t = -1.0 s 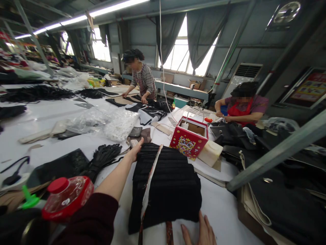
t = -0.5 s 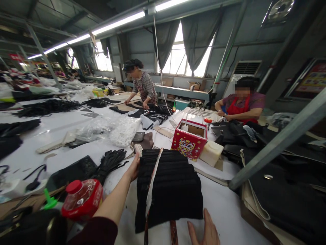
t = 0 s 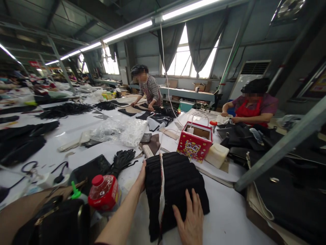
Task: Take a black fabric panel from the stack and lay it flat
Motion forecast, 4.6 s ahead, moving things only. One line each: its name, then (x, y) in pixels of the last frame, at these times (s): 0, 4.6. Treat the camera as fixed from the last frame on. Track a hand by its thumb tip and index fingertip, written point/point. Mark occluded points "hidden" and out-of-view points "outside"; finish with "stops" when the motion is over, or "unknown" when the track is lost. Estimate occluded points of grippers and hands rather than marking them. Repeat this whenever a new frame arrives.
stack of black fabric panels: (175, 189) (162, 204)
left hand: (147, 161)/(157, 164) outside
right hand: (176, 207)/(188, 191) (189, 224)/(196, 212)

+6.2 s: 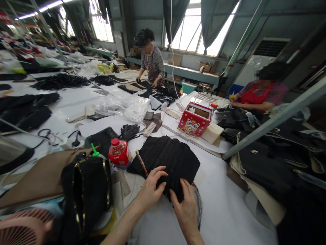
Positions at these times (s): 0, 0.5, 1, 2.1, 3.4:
left hand: (163, 183)/(168, 177) (169, 187)/(171, 179) (167, 186)/(173, 176) (174, 185)/(174, 181) unknown
right hand: (173, 190)/(180, 180) (180, 192)/(182, 180) (185, 192)/(185, 182) (180, 193)/(184, 183) unknown

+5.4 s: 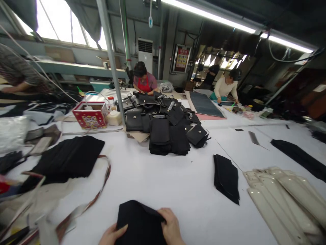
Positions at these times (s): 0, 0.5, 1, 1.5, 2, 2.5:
black fabric panel: (140, 226) (143, 236) (144, 234) (146, 207) (146, 204) (147, 204)
left hand: (128, 224)/(129, 222) (128, 226)/(128, 220) (124, 238)/(123, 226) (128, 209)/(120, 201) (125, 217)/(119, 206) (125, 218)/(119, 205)
right hand: (161, 222)/(158, 212) (159, 213)/(159, 206) (161, 218)/(162, 209) (158, 187)/(162, 176) (131, 200)/(130, 186) (134, 212)/(133, 195)

